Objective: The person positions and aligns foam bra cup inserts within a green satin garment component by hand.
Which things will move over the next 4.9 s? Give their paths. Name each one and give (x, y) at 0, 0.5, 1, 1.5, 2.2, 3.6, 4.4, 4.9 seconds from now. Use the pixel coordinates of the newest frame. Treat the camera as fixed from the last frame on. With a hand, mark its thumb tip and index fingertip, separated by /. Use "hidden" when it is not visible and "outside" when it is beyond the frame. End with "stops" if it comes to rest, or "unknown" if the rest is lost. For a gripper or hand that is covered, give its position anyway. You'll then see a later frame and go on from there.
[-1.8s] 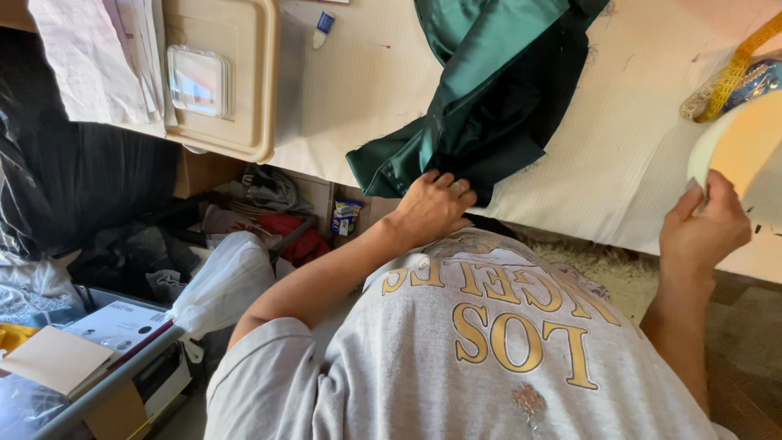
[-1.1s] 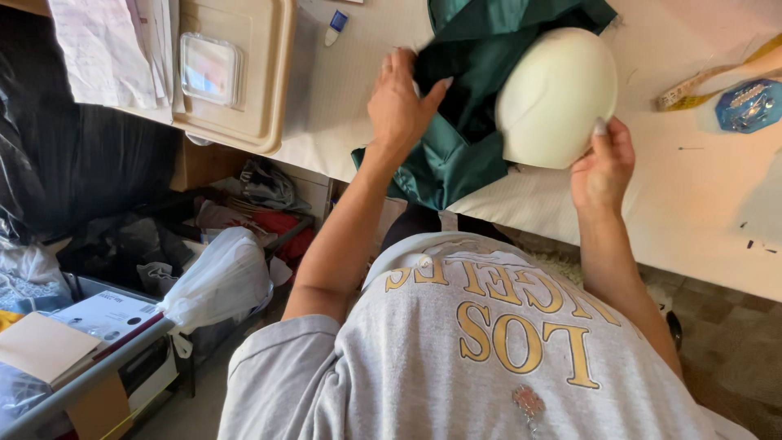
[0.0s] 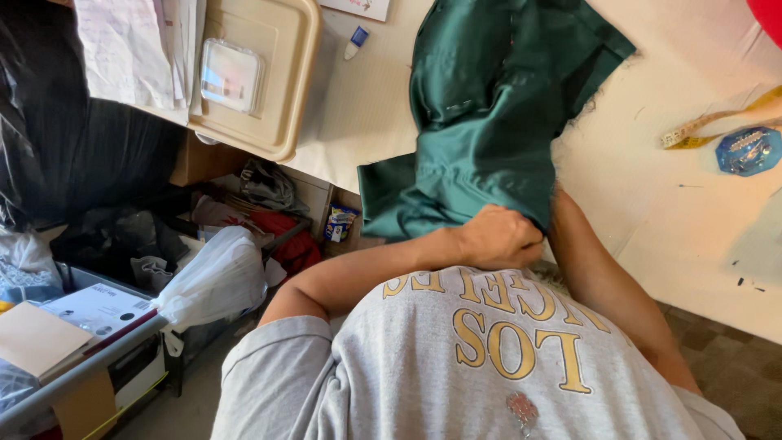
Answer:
green satin garment piece: (495, 122) (495, 96) (500, 116) (481, 139) (472, 159) (491, 112) (476, 114) (474, 112)
left hand: (548, 251)/(520, 247) (544, 226)/(543, 217) (388, 169)/(380, 158) (391, 212)/(393, 227) (375, 281)/(379, 282) (395, 250)/(389, 247) (373, 129)/(372, 142) (374, 121)/(383, 127)
right hand: (523, 189)/(527, 179) (563, 169)/(555, 165) (582, 117)/(563, 123) (580, 112)/(573, 124) (537, 146)/(545, 143) (550, 77)/(562, 60) (532, 164)/(540, 165) (538, 171)/(548, 169)

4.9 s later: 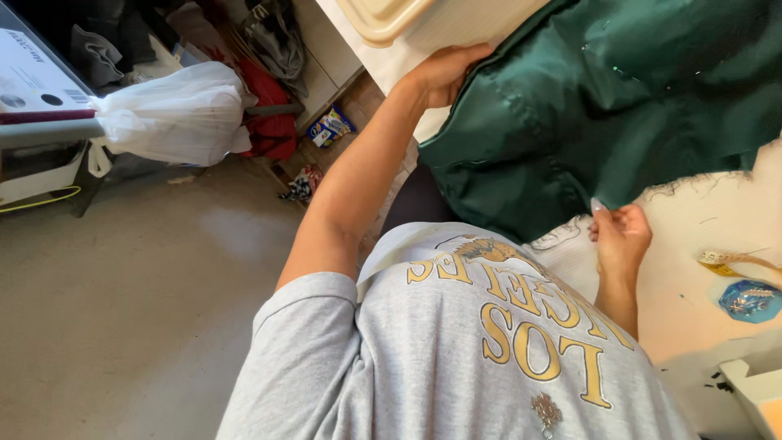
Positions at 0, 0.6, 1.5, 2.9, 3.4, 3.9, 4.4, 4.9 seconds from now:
green satin garment piece: (593, 110) (595, 107) (629, 90) (618, 119) (625, 96) (617, 101) outside (622, 143)
left hand: (496, 49)/(496, 61) (492, 52)/(504, 67) (588, 27)/(570, 31) (589, 45)/outside (629, 186)/(619, 166) (653, 200)/(667, 180) outside (588, 107)/(598, 63)
right hand: (593, 203)/(603, 207) (478, 102)/(511, 57) (610, 69)/(603, 57) (651, 179)/(670, 182) (719, 151)/(691, 137) (728, 78)/(712, 72) (763, 72)/outside (734, 90)/outside

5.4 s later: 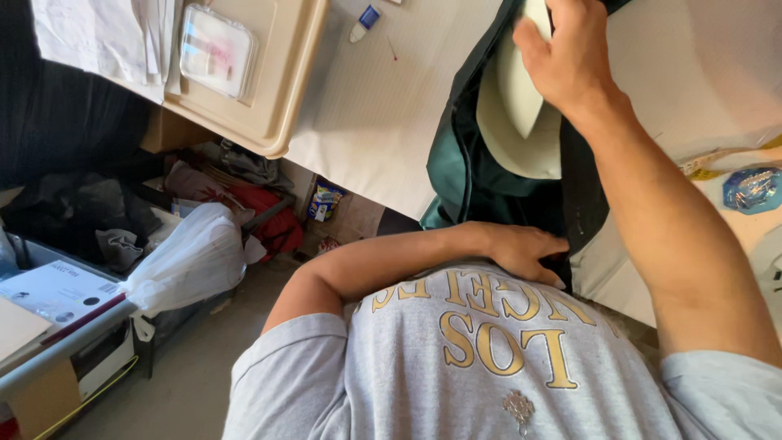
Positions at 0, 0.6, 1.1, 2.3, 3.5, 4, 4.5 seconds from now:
green satin garment piece: (507, 177) (526, 166) (533, 122) (583, 95) (526, 141) (530, 120) (514, 91)
cream foam bra cup: (644, 105) (722, 148) (578, 275) (636, 187) (693, 230) (600, 195) (591, 139)
cream foam bra cup: (516, 137) (538, 114) (495, 26) hidden (493, 137) stops
left hand: (562, 282)/(572, 250) (506, 151)/(534, 129) (494, 71)/(488, 77) (550, 26)/(548, 27) (382, 92)/(379, 45) unknown

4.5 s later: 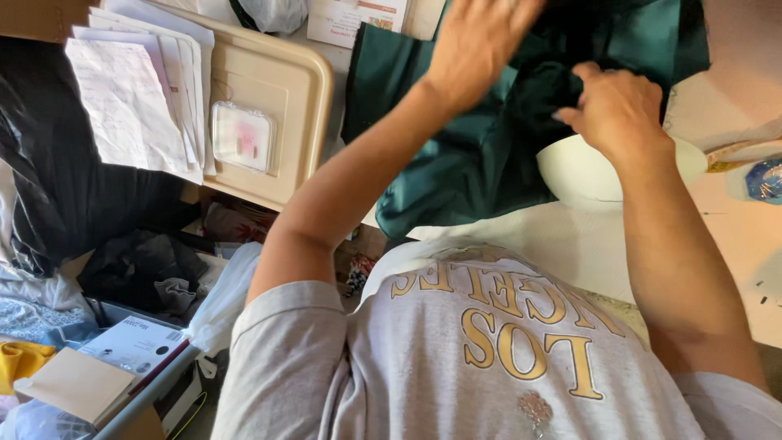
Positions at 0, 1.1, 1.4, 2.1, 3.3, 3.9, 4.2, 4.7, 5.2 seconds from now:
green satin garment piece: (513, 122) (492, 120) (532, 126) (534, 125) (536, 146) (494, 135) (501, 131) (482, 141) (481, 141)
cream foam bra cup: (605, 174) (605, 174) (605, 174) hidden (677, 233) (624, 41) (679, 52) (600, 66) (596, 76)
cream foam bra cup: (501, 158) (501, 158) (518, 170) (508, 158) (492, 122) stops
left hand: (513, 27)/outside (420, 31)/(420, 40) (444, 146)/(457, 95) (509, 148)/(483, 138) (490, 80)/(500, 71) (510, 58)/(515, 64) stops
right hand: (560, 113)/(577, 84) (499, 78)/(512, 89) (694, 55)/(690, 60) (565, 8)/(597, 27) (719, 244)/(727, 218) (650, 63)/(653, 55) (644, 112)/(676, 118) (642, 113)/(631, 95) (634, 88)/(714, 52)

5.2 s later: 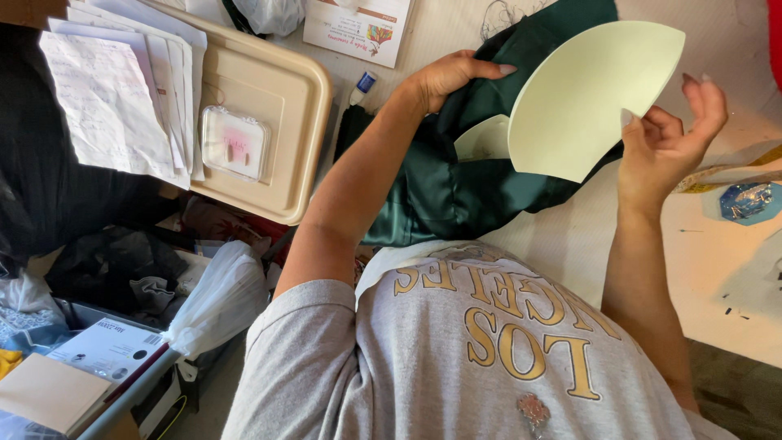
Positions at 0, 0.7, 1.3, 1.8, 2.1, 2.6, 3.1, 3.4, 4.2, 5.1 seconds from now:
cream foam bra cup: (590, 98) (617, 96) (610, 124) (613, 107) (618, 145) (552, 280) (548, 266) (573, 258) (601, 154) (604, 75)
left hand: (512, 73)/(515, 76) (510, 74)/(515, 77) (521, 18)/outside (534, 95)/(543, 98) (535, 167)/(563, 117) (477, 268)/(512, 259) (524, 313)/(524, 304) (524, 297)/(517, 315) (507, 165)/(513, 161) (527, 75)/(526, 75)
right hand: (626, 111)/(702, 85) (679, 90)/(704, 68) (623, 54)/(613, 41) (704, 64)/(754, 24) (701, 84)/(730, 148) (624, 295)/(638, 299) (581, 263)/(566, 237) (638, 337)/(581, 271) (650, 193)/(638, 144) (647, 111)/(651, 77)

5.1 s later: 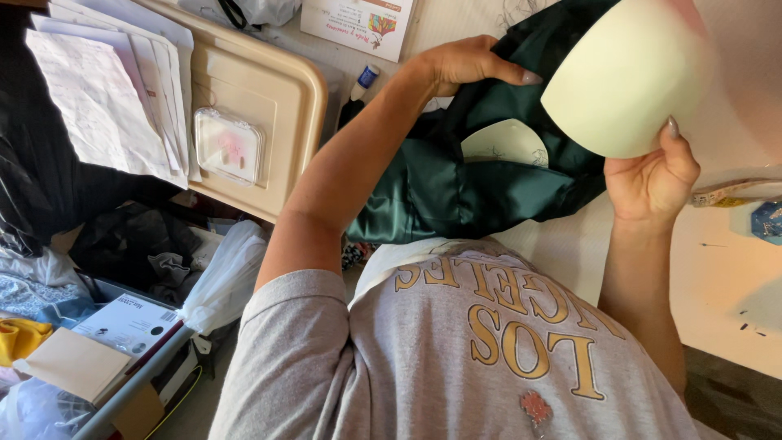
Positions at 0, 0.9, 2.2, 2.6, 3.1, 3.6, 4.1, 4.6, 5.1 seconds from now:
green satin garment piece: (489, 165) (484, 166) (501, 165) (505, 162) (501, 163) (503, 168) (499, 169) (492, 168) (488, 167)
cream foam bra cup: (626, 78) (619, 76) (619, 52) (584, 63) (606, 53) (605, 55) (621, 35) (624, 47) (622, 53)
left hand: (533, 86)/(535, 81) (552, 83)/(568, 70) (516, 113)/(536, 76) (523, 107)/(531, 57) (543, 69)/(522, 34) (536, 72)/(546, 61) (535, 78)/(550, 56) (537, 69)/(554, 68) (539, 60)/(561, 65)
right hand: (669, 127)/(680, 83) (662, 124)/(669, 79) (674, 100)/(668, 86) (502, 125)/(514, 122) (506, 118)/(512, 121) (694, 117)/(706, 108) (689, 74)/(682, 61) (696, 92)/(686, 70) (693, 94)/(685, 73)

